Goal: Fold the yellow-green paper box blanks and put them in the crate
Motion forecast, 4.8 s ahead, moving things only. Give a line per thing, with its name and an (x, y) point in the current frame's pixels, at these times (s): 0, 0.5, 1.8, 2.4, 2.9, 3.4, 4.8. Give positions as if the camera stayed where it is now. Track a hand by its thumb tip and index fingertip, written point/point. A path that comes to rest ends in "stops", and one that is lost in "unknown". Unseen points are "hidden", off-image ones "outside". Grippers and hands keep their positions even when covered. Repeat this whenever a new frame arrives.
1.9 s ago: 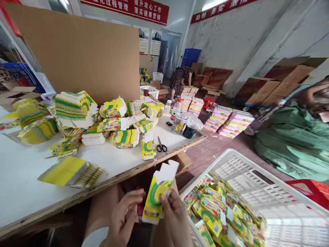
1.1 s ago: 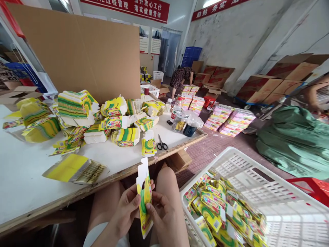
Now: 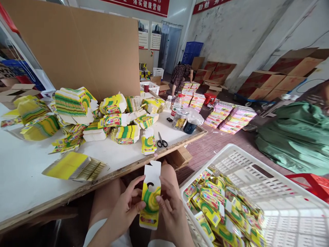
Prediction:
yellow-green paper box blank: (151, 198) (152, 212) (165, 211) hidden hidden hidden hidden
yellow-green paper box blank: (149, 142) (149, 142) (149, 142) (150, 143) (159, 187) (151, 199) (154, 214)
left hand: (146, 200)/(144, 177) (149, 211)/(148, 179) (163, 203)/(164, 183) (144, 149)/(148, 148) (146, 203)/(144, 181) (149, 196)/(155, 188) (151, 206)/(150, 182)
right hand: (158, 195)/(158, 179) (162, 192)/(158, 184) (174, 193)/(173, 193) (183, 194)/(179, 192) (168, 189)/(162, 193) (158, 201)/(155, 197) (164, 193)/(160, 187)

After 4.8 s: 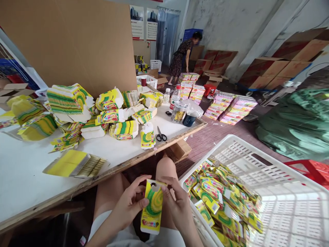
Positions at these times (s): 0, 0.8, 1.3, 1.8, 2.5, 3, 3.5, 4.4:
yellow-green paper box blank: (153, 206) (149, 200) (184, 190) hidden hidden hidden hidden hidden
yellow-green paper box blank: (148, 137) (148, 137) (148, 137) (146, 137) (152, 184) (150, 182) (154, 184) (155, 197)
left hand: (150, 198)/(150, 175) (149, 193)/(150, 176) (165, 179)/(165, 161) (142, 139)/(141, 137) (144, 176)/(156, 175) (149, 179)/(155, 173) (149, 186)/(146, 166) (153, 195)/(156, 177)
right hand: (163, 186)/(159, 180) (155, 189)/(154, 177) (186, 181)/(186, 177) (191, 183)/(190, 181) (159, 186)/(159, 182) (154, 188)/(154, 188) (161, 186)/(162, 172) (160, 189)/(159, 177)

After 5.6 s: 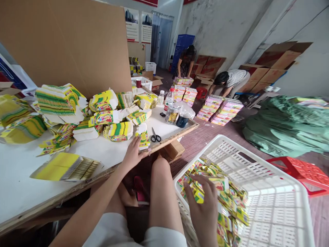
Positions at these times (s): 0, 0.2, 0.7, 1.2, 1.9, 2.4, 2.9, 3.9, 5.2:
yellow-green paper box blank: (143, 137) (143, 138) (141, 141) (153, 172) (144, 183) (147, 185) (148, 198) (148, 196) (185, 179)
left hand: (147, 151)/(143, 138) (143, 146)/(143, 142) (139, 149)/(135, 140) (147, 186)/(147, 185) (144, 178)/(150, 175) (144, 186)/(142, 168) (148, 196)/(149, 173) (148, 190)/(149, 172) (160, 166)/(159, 152)
right hand: (189, 182)/(192, 178) (178, 183)/(178, 181) (164, 184)/(163, 183) (157, 178)/(158, 177) (149, 186)/(149, 189) (155, 184)/(155, 173) unknown

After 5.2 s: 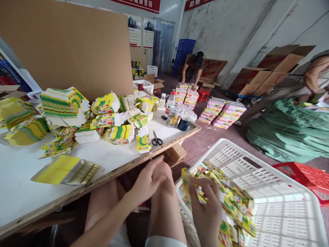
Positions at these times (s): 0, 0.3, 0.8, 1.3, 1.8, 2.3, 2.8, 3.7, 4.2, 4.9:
yellow-green paper box blank: (143, 141) (142, 140) (165, 170) (150, 183) (152, 183) (154, 203) (152, 202) (158, 206) hidden hidden
yellow-green paper box blank: hidden hidden (143, 141) (143, 141) (143, 141) (143, 141) (143, 141) (143, 141) (143, 141) (149, 181)
left hand: (162, 171)/(161, 156) (142, 144)/(138, 140) (154, 178)/(151, 184) (148, 183)/(158, 176) (151, 182)/(146, 168) (153, 200)/(152, 184) (151, 195)/(154, 180) (159, 199)/(160, 182) (141, 146)/(139, 146) (143, 182)/(151, 179)
right hand: (189, 183)/(189, 179) (191, 186)/(189, 184) (170, 180)/(169, 177) (157, 191)/(156, 188) (156, 189)/(158, 189) (163, 187)/(160, 187) (161, 189)/(157, 182) (164, 188)/(163, 185) (188, 187)/(187, 182) (158, 186)/(156, 183)

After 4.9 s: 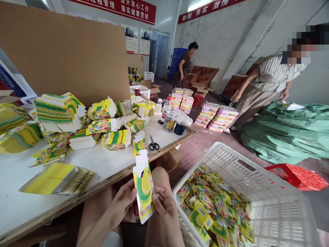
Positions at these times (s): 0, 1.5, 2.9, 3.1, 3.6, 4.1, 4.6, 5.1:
yellow-green paper box blank: (144, 188) (147, 215) (195, 188) hidden hidden hidden hidden hidden
yellow-green paper box blank: (139, 143) (139, 143) (139, 143) (139, 143) (139, 146) (148, 191) (141, 196) (145, 195)
left hand: (139, 189)/(146, 186) (144, 206)/(144, 184) (152, 171)/(151, 158) (143, 157)/(142, 148) (129, 154)/(133, 151) (135, 194)/(139, 179) (139, 191)/(148, 186) (141, 194)/(137, 176)

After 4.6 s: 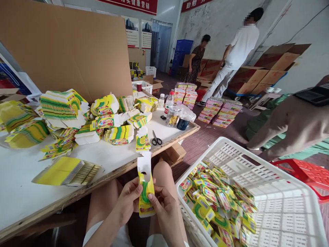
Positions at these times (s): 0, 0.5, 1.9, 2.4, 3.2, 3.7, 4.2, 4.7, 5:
yellow-green paper box blank: (146, 187) (150, 187) (152, 202) (189, 189) hidden hidden hidden hidden hidden
yellow-green paper box blank: (142, 140) (142, 140) (142, 140) (142, 140) (162, 173) (149, 187) (147, 186) (150, 192) (151, 204)
left hand: (144, 183)/(152, 178) (146, 186)/(141, 170) (151, 195)/(153, 177) (155, 175)/(152, 161) (154, 192)/(155, 190) (149, 190)/(155, 178) (148, 180)/(149, 177) (149, 188)/(145, 172) (151, 196)/(149, 185)
right hand: (149, 192)/(148, 189) (154, 186)/(155, 178) (156, 191)/(156, 180) (184, 187)/(184, 183) (168, 183)/(168, 182) (155, 195)/(154, 191) (151, 193)/(153, 195) unknown

